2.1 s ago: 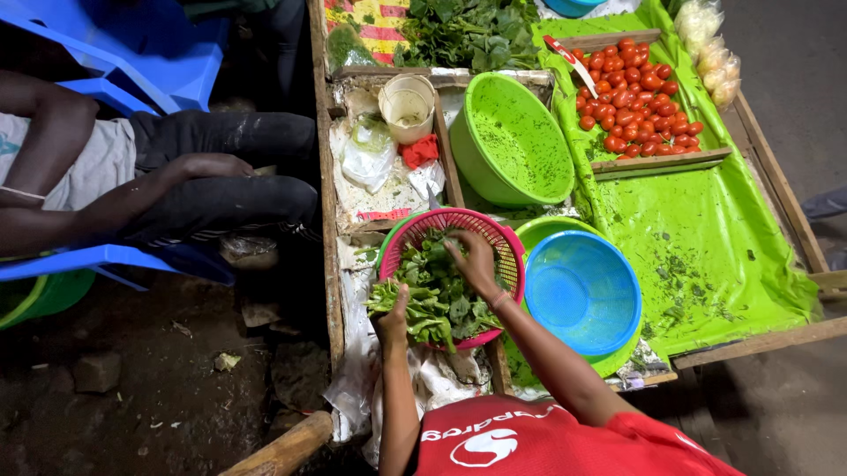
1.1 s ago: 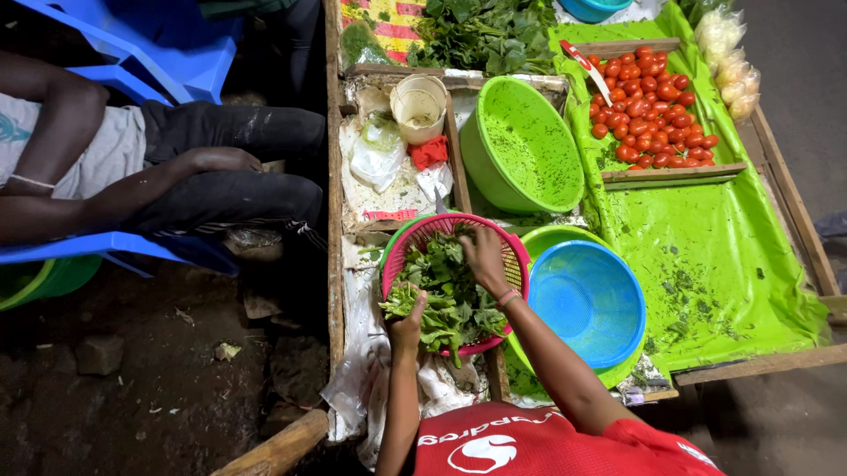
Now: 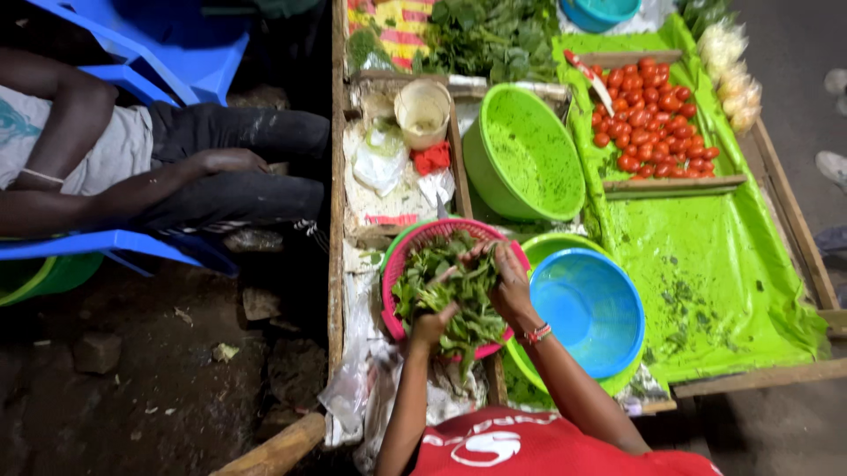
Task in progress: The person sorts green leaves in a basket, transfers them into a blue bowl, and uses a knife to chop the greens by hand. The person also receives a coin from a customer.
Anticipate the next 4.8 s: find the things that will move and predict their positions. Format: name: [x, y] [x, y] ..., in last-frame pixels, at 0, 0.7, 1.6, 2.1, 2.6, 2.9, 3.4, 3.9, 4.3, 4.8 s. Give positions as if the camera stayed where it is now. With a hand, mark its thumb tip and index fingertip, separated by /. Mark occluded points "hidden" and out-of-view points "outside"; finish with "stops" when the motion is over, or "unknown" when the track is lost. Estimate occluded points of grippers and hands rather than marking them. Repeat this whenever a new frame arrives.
bunch of green leaves: [439, 307] [459, 313] [428, 312] [423, 310] [425, 322] [415, 317] [335, 315] [419, 304] [438, 295] [430, 310]
left hand: [458, 307]/[454, 275] [471, 316]/[466, 309] [438, 293]/[432, 291] [440, 304]/[433, 291] [424, 295]/[415, 295] [420, 292]/[413, 292] [331, 287]/[309, 281] [426, 290]/[417, 280] [455, 278]/[448, 270] [439, 297]/[430, 292]
right hand: [500, 251]/[483, 255] [542, 230]/[530, 239] [457, 311]/[451, 291] [445, 286]/[439, 291] [443, 311]/[437, 295] [432, 313]/[438, 300] [477, 268]/[480, 253] [480, 276]/[481, 264] [469, 281]/[473, 268] [475, 263]/[474, 253]

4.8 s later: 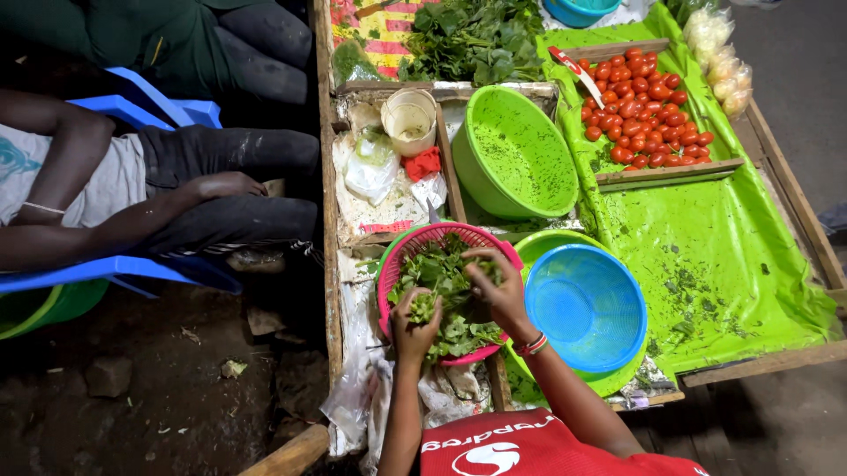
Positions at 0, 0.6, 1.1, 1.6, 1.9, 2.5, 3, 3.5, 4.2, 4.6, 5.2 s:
bunch of green leaves: [429, 312] [432, 303] [422, 307] [424, 309] [416, 309] [425, 319] [411, 322] [400, 321] [413, 323] [423, 315] [406, 315]
left hand: [438, 299]/[429, 294] [455, 302]/[447, 288] [449, 306]/[440, 272] [434, 292]/[432, 281] [423, 294]/[416, 286] [442, 304]/[430, 272] [419, 319]/[427, 296] [406, 298]/[401, 293] [420, 303]/[421, 294] [440, 304]/[439, 295] [430, 300]/[420, 275]
right hand: [472, 265]/[471, 255] [460, 281]/[453, 277] [453, 281]/[429, 263] [446, 264]/[443, 256] [478, 285]/[477, 275] [448, 283]/[454, 265] [434, 306]/[404, 266] [468, 268]/[470, 253] [463, 278]/[465, 275] [452, 298]/[450, 289] [456, 288]/[452, 276]

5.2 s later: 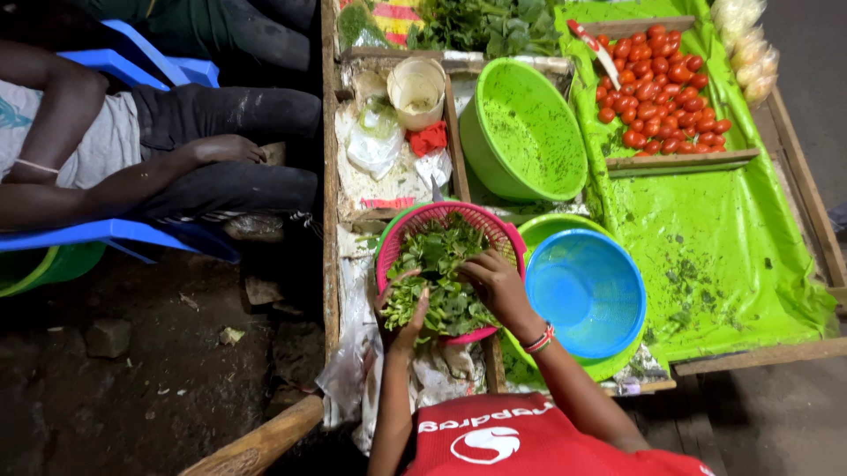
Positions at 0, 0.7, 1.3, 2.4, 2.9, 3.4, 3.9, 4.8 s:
bunch of green leaves: [413, 304] [404, 305] [403, 305] [393, 310] [419, 304] [411, 309] [441, 302] [421, 311]
left hand: [437, 289]/[427, 265] [416, 289]/[404, 275] [414, 289]/[404, 276] [399, 293]/[395, 284] [434, 302]/[418, 273] [445, 323]/[428, 290] [456, 306]/[431, 265] [435, 303]/[423, 278]
right hand: [463, 278]/[460, 266] [483, 301]/[480, 289] [491, 254]/[488, 264] [464, 268]/[469, 247] [474, 265]/[462, 252] [462, 287]/[443, 262] [454, 268]/[446, 268] [474, 274]/[467, 258]

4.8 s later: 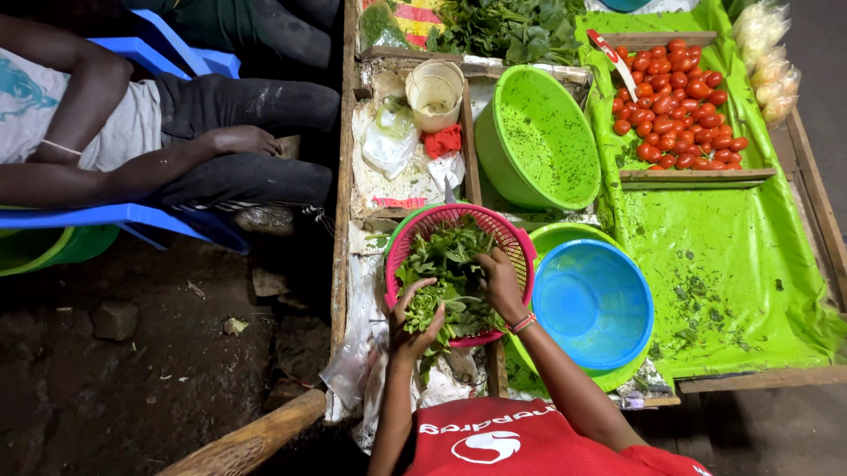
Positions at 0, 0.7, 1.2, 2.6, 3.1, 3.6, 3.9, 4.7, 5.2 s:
bunch of green leaves: [429, 312] [449, 295] [441, 301] [413, 310] [418, 308] [449, 299] [431, 305] [445, 296] [442, 299]
left hand: [443, 304]/[432, 278] [462, 294]/[455, 265] [460, 306]/[457, 283] [421, 293]/[412, 279] [426, 294]/[420, 279] [463, 306]/[457, 281] [448, 303]/[443, 284] [453, 300]/[449, 277] [457, 306]/[436, 277]
right hand: [482, 277]/[476, 260] [487, 276]/[474, 259] [463, 274]/[458, 265] [475, 300]/[469, 267] [475, 268]/[470, 251] [470, 271]/[473, 278] [493, 249]/[494, 250] [465, 277]/[466, 268] [464, 279]/[456, 271]

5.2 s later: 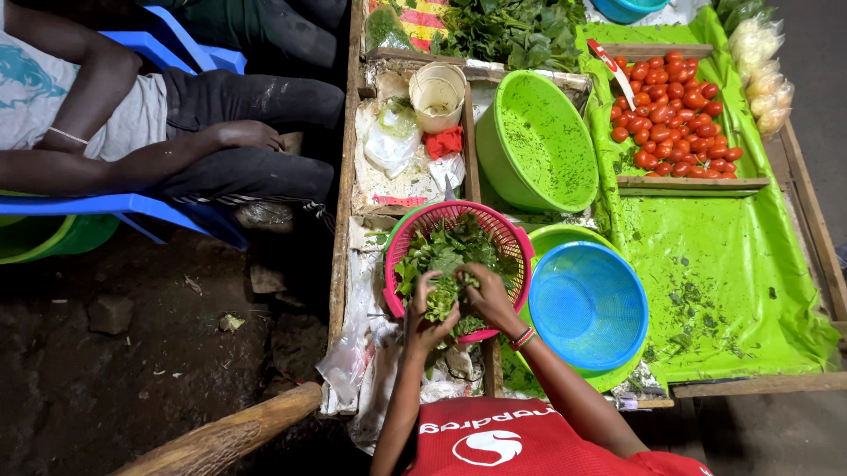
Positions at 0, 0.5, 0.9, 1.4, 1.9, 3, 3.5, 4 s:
bunch of green leaves: [442, 296] [424, 308] [408, 306] stops
left hand: [457, 304]/[437, 274] [436, 303]/[424, 282] [419, 296]/[407, 278] stops
right hand: [464, 277]/[457, 268] [476, 245]/[486, 234] [451, 265]/[452, 243] [485, 237]/[487, 218] [471, 295]/[470, 270] [467, 263]/[464, 251] [479, 217]/[477, 203] [462, 192]/[457, 190]

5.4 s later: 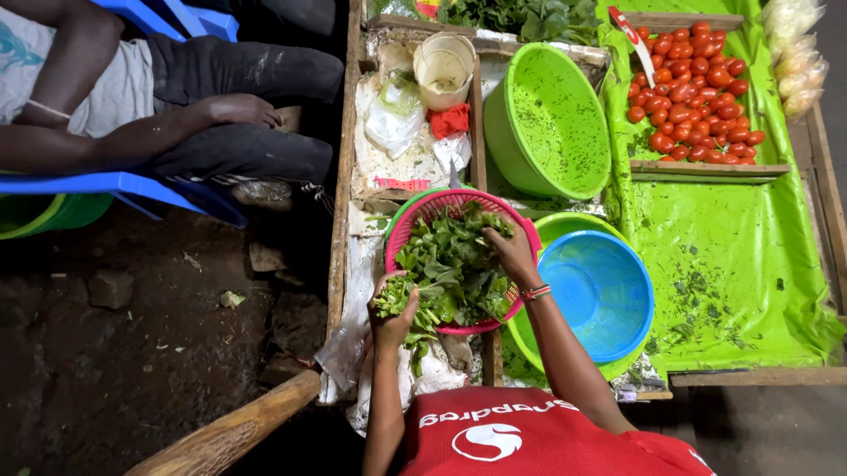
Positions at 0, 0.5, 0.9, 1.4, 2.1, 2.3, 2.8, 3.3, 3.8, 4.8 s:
bunch of green leaves: [402, 301] [402, 297] [440, 284] [439, 308] [436, 314] [432, 298] [448, 310] [436, 318] [442, 292] [427, 308]
red-handled knife: [454, 177] [454, 177] [454, 177] [454, 177] [454, 177] [454, 177] [454, 177] [454, 177] [454, 177] [496, 161]
left hand: [416, 290]/[405, 275] [417, 288]/[407, 272] [450, 290]/[441, 262] [452, 327]/[453, 263] [457, 325]/[454, 273] [453, 304]/[443, 262] [490, 344]/[433, 250] [464, 326]/[458, 280] [440, 286]/[430, 257] [421, 302]/[442, 289]
right hand: [486, 232]/[483, 217] [455, 274]/[455, 258] [459, 281]/[461, 256] [477, 282]/[456, 253] [487, 284]/[465, 224] [470, 270]/[485, 210] [455, 344]/[472, 292] [456, 340]/[444, 272] [486, 267]/[458, 229] [509, 130]/[507, 130]

